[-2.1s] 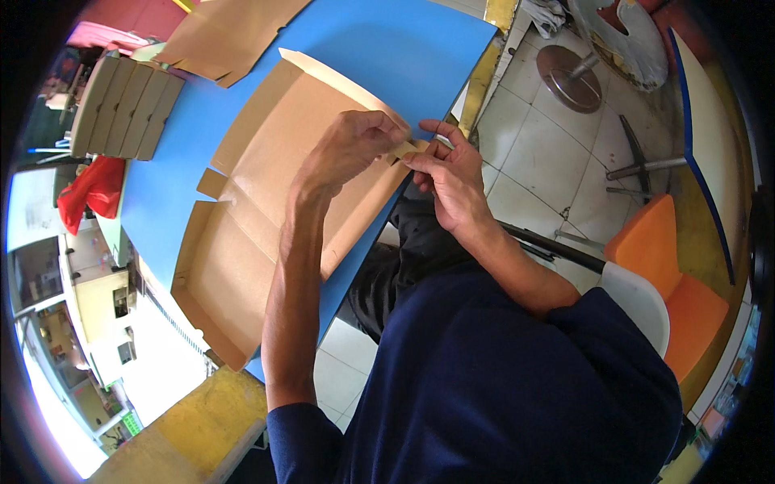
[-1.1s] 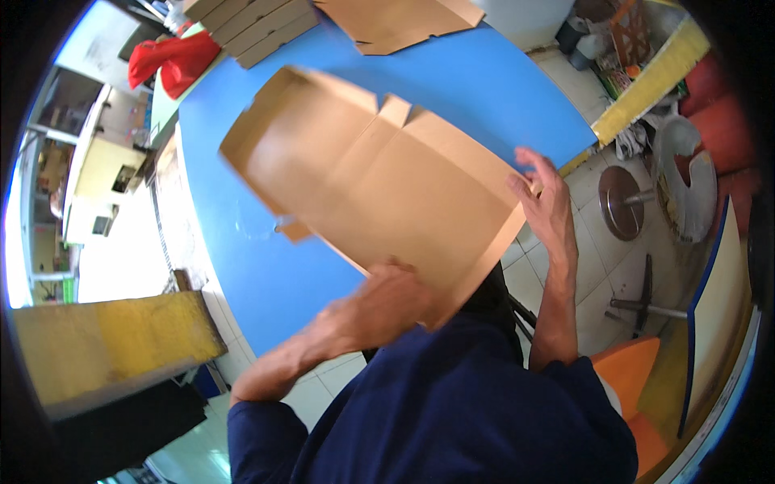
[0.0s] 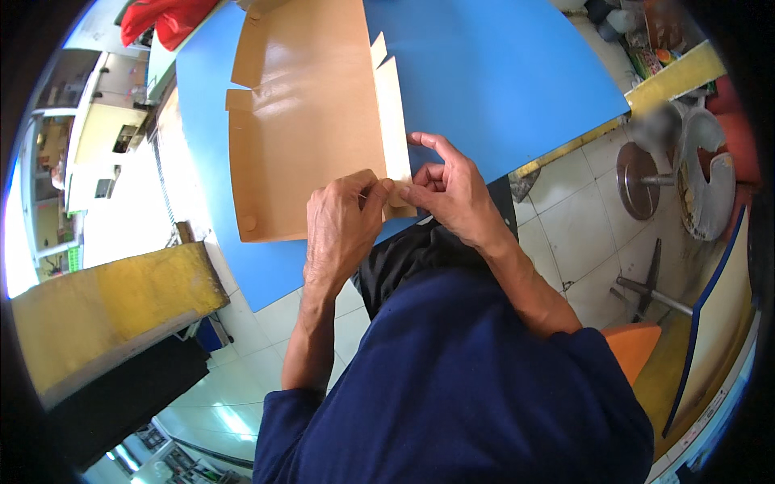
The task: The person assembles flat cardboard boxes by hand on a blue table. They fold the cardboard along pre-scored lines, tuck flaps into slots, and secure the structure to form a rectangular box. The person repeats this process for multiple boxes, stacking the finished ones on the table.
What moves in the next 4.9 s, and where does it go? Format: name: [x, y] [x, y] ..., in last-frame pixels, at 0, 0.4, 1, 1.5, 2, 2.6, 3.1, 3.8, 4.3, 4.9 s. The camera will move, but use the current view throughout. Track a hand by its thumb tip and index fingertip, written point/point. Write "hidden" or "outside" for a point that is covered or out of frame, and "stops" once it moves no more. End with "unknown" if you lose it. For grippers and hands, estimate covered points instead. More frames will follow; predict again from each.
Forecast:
brown cardboard box: [312, 109] [317, 102] [319, 102] [318, 106] [331, 112] [374, 130] [380, 142] [381, 140] [339, 75] [331, 62]
left hand: [385, 186]/[374, 202] [378, 183]/[369, 204] [381, 183]/[376, 201] [396, 199]/[395, 194] [352, 179]/[340, 162] [324, 155]/[314, 157] [299, 141]/[309, 152] [317, 190]/[310, 192] [295, 110]/[280, 100] [416, 43]/[416, 49]
right hand: [402, 188]/[410, 140] [393, 191]/[399, 151] [396, 191]/[404, 154] [402, 189]/[409, 143] [436, 188]/[444, 135] [428, 123]/[441, 98] [438, 84]/[462, 96] [470, 122]/[465, 102] [419, 47]/[409, 37] [416, 54]/[410, 34]

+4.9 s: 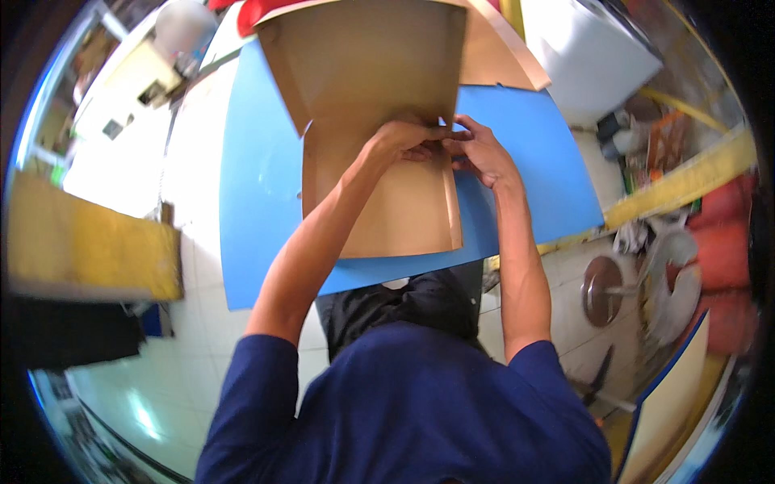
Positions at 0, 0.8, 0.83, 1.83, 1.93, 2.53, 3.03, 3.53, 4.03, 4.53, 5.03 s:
brown cardboard box: [373, 121] [356, 121] [355, 121] [368, 125] [380, 115] [419, 115] [435, 103] [436, 103] [423, 100] [438, 96] [413, 102]
left hand: [445, 130]/[442, 135] [421, 132]/[422, 133] [422, 131]/[422, 133] [439, 138]/[436, 139] [442, 138]/[436, 134] [362, 134]/[357, 120] [374, 146]/[368, 124] [371, 138]/[369, 131] [376, 139]/[371, 130] [373, 141]/[364, 129] [357, 136]/[353, 115]
right hand: [443, 140]/[443, 121] [438, 133]/[438, 124] [438, 133]/[438, 124] [442, 157]/[451, 149] [458, 149]/[466, 144] [462, 115]/[472, 112] [374, 130]/[376, 129] [401, 134]/[403, 139] [379, 132]/[381, 126] [415, 134]/[415, 128] [374, 134]/[374, 126]

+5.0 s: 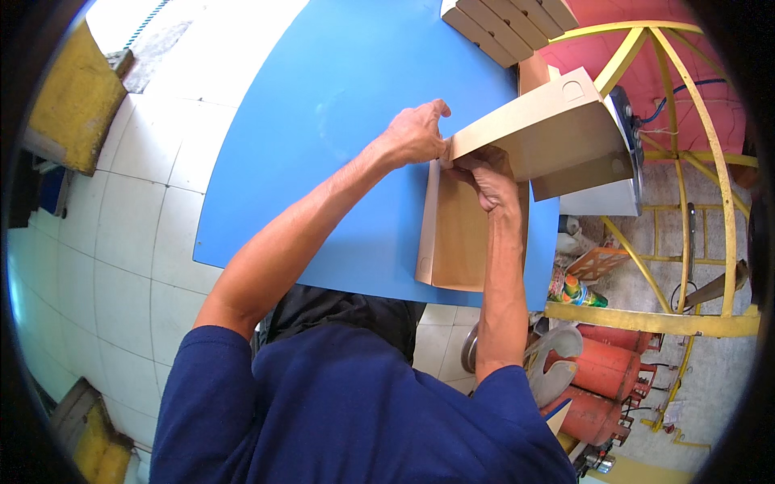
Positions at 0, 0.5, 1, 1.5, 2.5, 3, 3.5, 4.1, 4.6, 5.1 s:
brown cardboard box: [509, 157] [516, 169] [508, 175] [464, 215] [487, 154] [514, 142] [519, 139] outside outside outside
left hand: [440, 140]/[443, 117] [451, 149]/[461, 129] [460, 153]/[466, 116] [406, 128]/[446, 110] [467, 191]/[464, 183] [483, 173]/[489, 180] [479, 101]/[452, 93] [453, 118]/[448, 115] stops
right hand: [454, 151]/[454, 142] [444, 158]/[442, 150] [550, 198]/[557, 190] [525, 228]/[537, 206] [485, 244]/[525, 223] [489, 223]/[534, 207] [520, 192]/[535, 172] [591, 18]/[609, 5] outside [504, 151]/[518, 135]

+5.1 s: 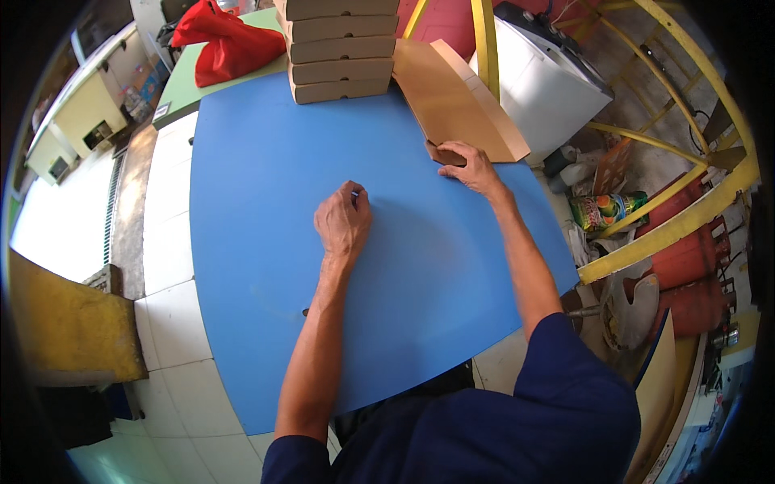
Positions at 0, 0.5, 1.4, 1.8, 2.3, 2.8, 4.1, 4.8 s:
brown cardboard box blank: [458, 99] [458, 99] [458, 99] [458, 99] [458, 99] [458, 99] [455, 94] [470, 77]
right hand: [440, 174]/[442, 147] [434, 161]/[438, 140] [435, 161]/[431, 142] [435, 167]/[425, 139] [441, 165]/[430, 138] [444, 156]/[433, 135] [432, 121]/[432, 118] [492, 64]/[494, 63]

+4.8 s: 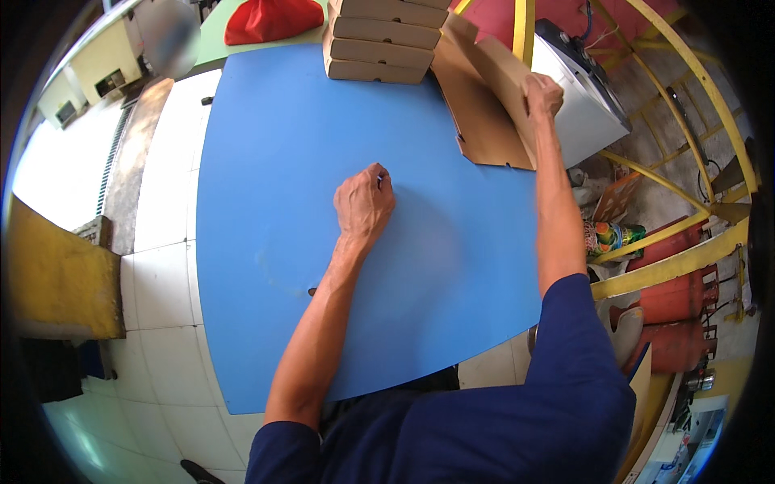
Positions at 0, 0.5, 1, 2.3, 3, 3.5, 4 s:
brown cardboard box blank: [503, 85] [590, 153] [495, 286] [617, 289] [642, 382] [631, 392] [633, 394]
left hand: [384, 180]/[383, 180] [382, 176]/[380, 172] [348, 147]/[339, 136] [680, 223]/[714, 128] [675, 274]/[689, 270] [726, 337]/[736, 254] [656, 321]/[647, 284]
right hand: [528, 76]/[530, 75] [651, 127]/[648, 120] [578, 356]/[583, 341] [698, 255]/[708, 240] [685, 276]/[665, 235] [635, 293]/[637, 278] [631, 288]/[633, 275]

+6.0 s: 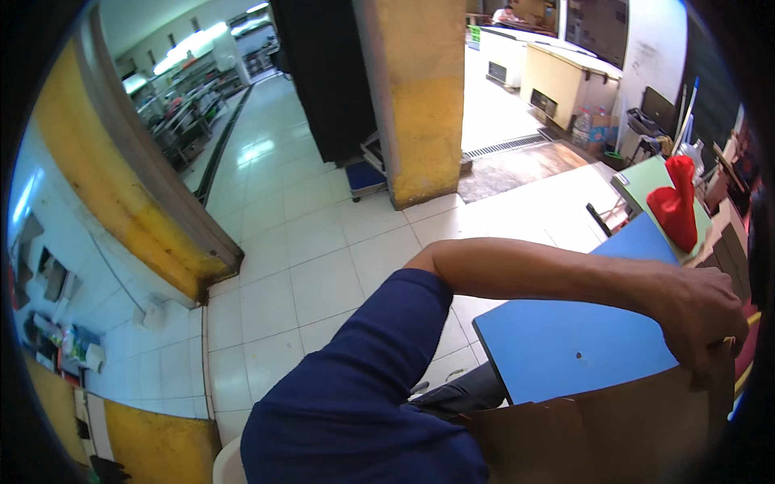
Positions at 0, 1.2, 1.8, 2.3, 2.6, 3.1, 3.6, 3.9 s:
brown cardboard box blank: [593, 436] [667, 457] [656, 445] [657, 465] [650, 472] [650, 479] [648, 479] outside
left hand: [694, 379]/[701, 356] [730, 316]/[730, 317] [738, 350]/[735, 349] unknown

